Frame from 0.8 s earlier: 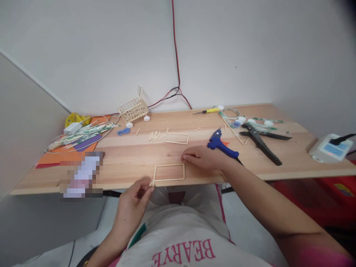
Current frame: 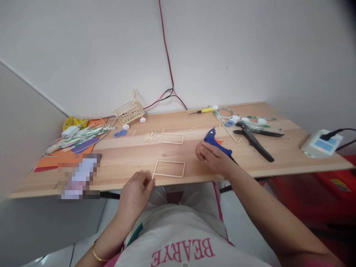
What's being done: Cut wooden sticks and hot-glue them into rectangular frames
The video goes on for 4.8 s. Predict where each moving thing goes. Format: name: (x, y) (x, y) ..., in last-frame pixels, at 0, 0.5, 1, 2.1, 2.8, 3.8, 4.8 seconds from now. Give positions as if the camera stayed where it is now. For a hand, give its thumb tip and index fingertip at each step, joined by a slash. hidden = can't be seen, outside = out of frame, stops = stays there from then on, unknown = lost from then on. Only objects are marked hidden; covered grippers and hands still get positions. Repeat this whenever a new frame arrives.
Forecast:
rectangular wooden stick frame: (170, 168) (173, 164) (164, 157) (148, 149) (151, 147) (153, 148) (149, 151)
left hand: (152, 180)/(151, 183) (156, 170)/(153, 170) (143, 161)/(142, 159) (129, 145)/(131, 143) (135, 139)/(137, 139) (145, 146)/(144, 142) (141, 145)/(139, 146)
right hand: (200, 148)/(203, 158) (212, 162)/(212, 163) (213, 178)/(225, 186) (220, 164)/(223, 165) (175, 150)/(172, 150) (163, 150)/(165, 153) (162, 158)/(160, 144)

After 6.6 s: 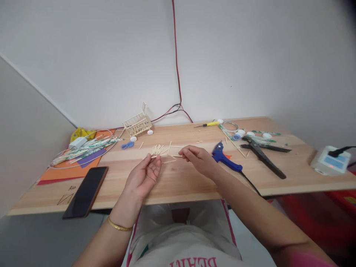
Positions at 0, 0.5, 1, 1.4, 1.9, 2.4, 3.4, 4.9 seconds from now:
rectangular wooden stick frame: (166, 158) (164, 158) (142, 150) (141, 155) (147, 158) (151, 163) (158, 171) (155, 172)
rectangular wooden stick frame: (178, 151) (178, 151) (178, 151) (178, 151) (178, 151) (178, 151) (179, 151) (186, 144)
left hand: (151, 157)/(153, 156) (148, 155)/(150, 155) (130, 150)/(131, 150) (133, 162)/(137, 160) (142, 168)/(145, 163) (146, 171)/(149, 169) (158, 159)/(161, 162) (150, 166)/(152, 165)
right hand: (185, 151)/(180, 156) (179, 166)/(178, 167) (196, 165)/(199, 168) (220, 191)/(222, 193) (194, 180)/(195, 184) (182, 166)/(182, 169) (185, 149)/(185, 149) (192, 141)/(191, 143)

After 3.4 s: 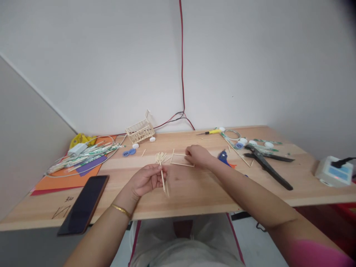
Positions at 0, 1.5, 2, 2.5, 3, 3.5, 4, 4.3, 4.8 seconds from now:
rectangular wooden stick frame: (164, 182) (161, 183) (172, 176) (178, 185) (180, 179) (185, 156) (185, 155) (182, 162) (173, 181)
rectangular wooden stick frame: (182, 159) (189, 152) stops
short wooden stick: hidden hidden hidden hidden hidden hidden (162, 154) (151, 148) (157, 161)
left hand: (163, 168)/(166, 172) (154, 176)/(157, 175) (164, 172)/(167, 170) (158, 185)/(158, 182) (161, 164)/(161, 168) (162, 162)/(162, 166) (159, 158)/(162, 159) (150, 150)/(151, 149) (155, 164)/(156, 165)
right hand: (189, 157)/(188, 158) (196, 150)/(195, 151) (177, 179)/(179, 182) (188, 177)/(188, 180) (192, 173)/(192, 176) (196, 158)/(195, 159) (196, 156)/(195, 158) (193, 162)/(194, 165) (185, 182)/(187, 184)

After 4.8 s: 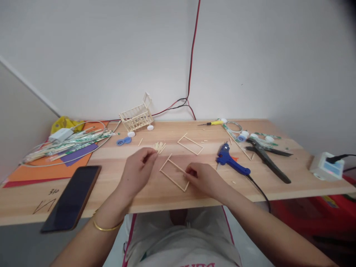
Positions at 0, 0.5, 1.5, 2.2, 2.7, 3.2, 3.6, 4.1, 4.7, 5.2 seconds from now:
short wooden stick: (157, 152) (166, 173) (167, 173) (168, 166) (189, 162) (199, 166) (186, 189) (163, 177) (160, 168) (167, 175)
blue hot glue gun: (230, 159) (230, 159) (230, 159) (230, 159) (230, 159) (230, 159) (230, 159) (228, 158) (237, 158) (207, 192)
left hand: (156, 155)/(157, 156) (160, 177)/(162, 176) (162, 180)/(165, 177) (164, 179)/(166, 176) (170, 176)/(171, 179) (158, 175)/(161, 175) (182, 192)/(182, 190) (165, 181)/(165, 180) (161, 172)/(161, 170) (166, 179)/(169, 177)
right hand: (186, 175)/(188, 177) (196, 164)/(193, 165) (173, 169)/(171, 172) (176, 162)/(172, 164) (196, 161)/(193, 162) (206, 165)/(201, 166) (195, 189)/(188, 191) (227, 164)/(226, 156) (233, 171)/(231, 161) (206, 207)/(207, 202)

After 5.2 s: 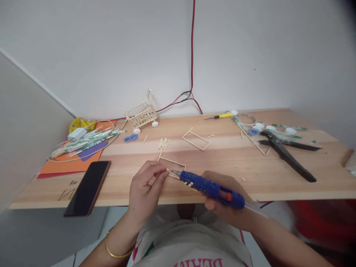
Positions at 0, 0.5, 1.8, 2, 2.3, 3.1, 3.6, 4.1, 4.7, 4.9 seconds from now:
short wooden stick: (167, 171) (169, 170) (169, 169) (163, 164) (162, 162) (163, 161) (165, 163) (160, 164) (174, 178) (170, 180)
blue hot glue gun: (209, 188) (207, 185) (207, 184) (207, 180) (209, 184) (205, 185) (204, 184) (229, 170) (250, 159) (250, 159)
left hand: (166, 174)/(169, 172) (167, 174)/(171, 172) (163, 172)/(168, 168) (162, 168)/(164, 166) (161, 164)/(163, 163) (162, 160)/(162, 163) (164, 161)/(164, 164) (159, 164)/(159, 165) (172, 172)/(174, 176) (171, 175)/(172, 179)
right hand: (203, 203)/(207, 199) (200, 196)/(208, 197) (201, 194)/(215, 196) (202, 191)/(214, 192) (203, 199)/(211, 196) (198, 199)/(208, 196) (197, 195)/(209, 195) unknown

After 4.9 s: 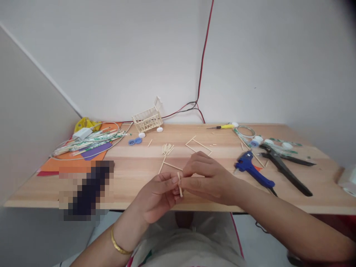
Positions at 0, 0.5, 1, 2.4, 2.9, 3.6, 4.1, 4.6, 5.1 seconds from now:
rectangular wooden stick frame: (173, 171) (174, 175) (176, 177) stops
short wooden stick: (180, 185) (171, 164) (165, 164) (163, 165) stops
left hand: (181, 180)/(181, 184) (158, 172)/(165, 160) (162, 176)/(165, 165) (161, 175)/(161, 170) (160, 175)/(161, 170) (160, 174)/(161, 170) (160, 174)/(161, 171) (160, 175)/(163, 169) (158, 173)/(164, 165)
right hand: (186, 185)/(183, 188) (175, 168)/(173, 170) (167, 171)/(167, 173) (163, 170)/(168, 174) (164, 171)/(166, 173) stops

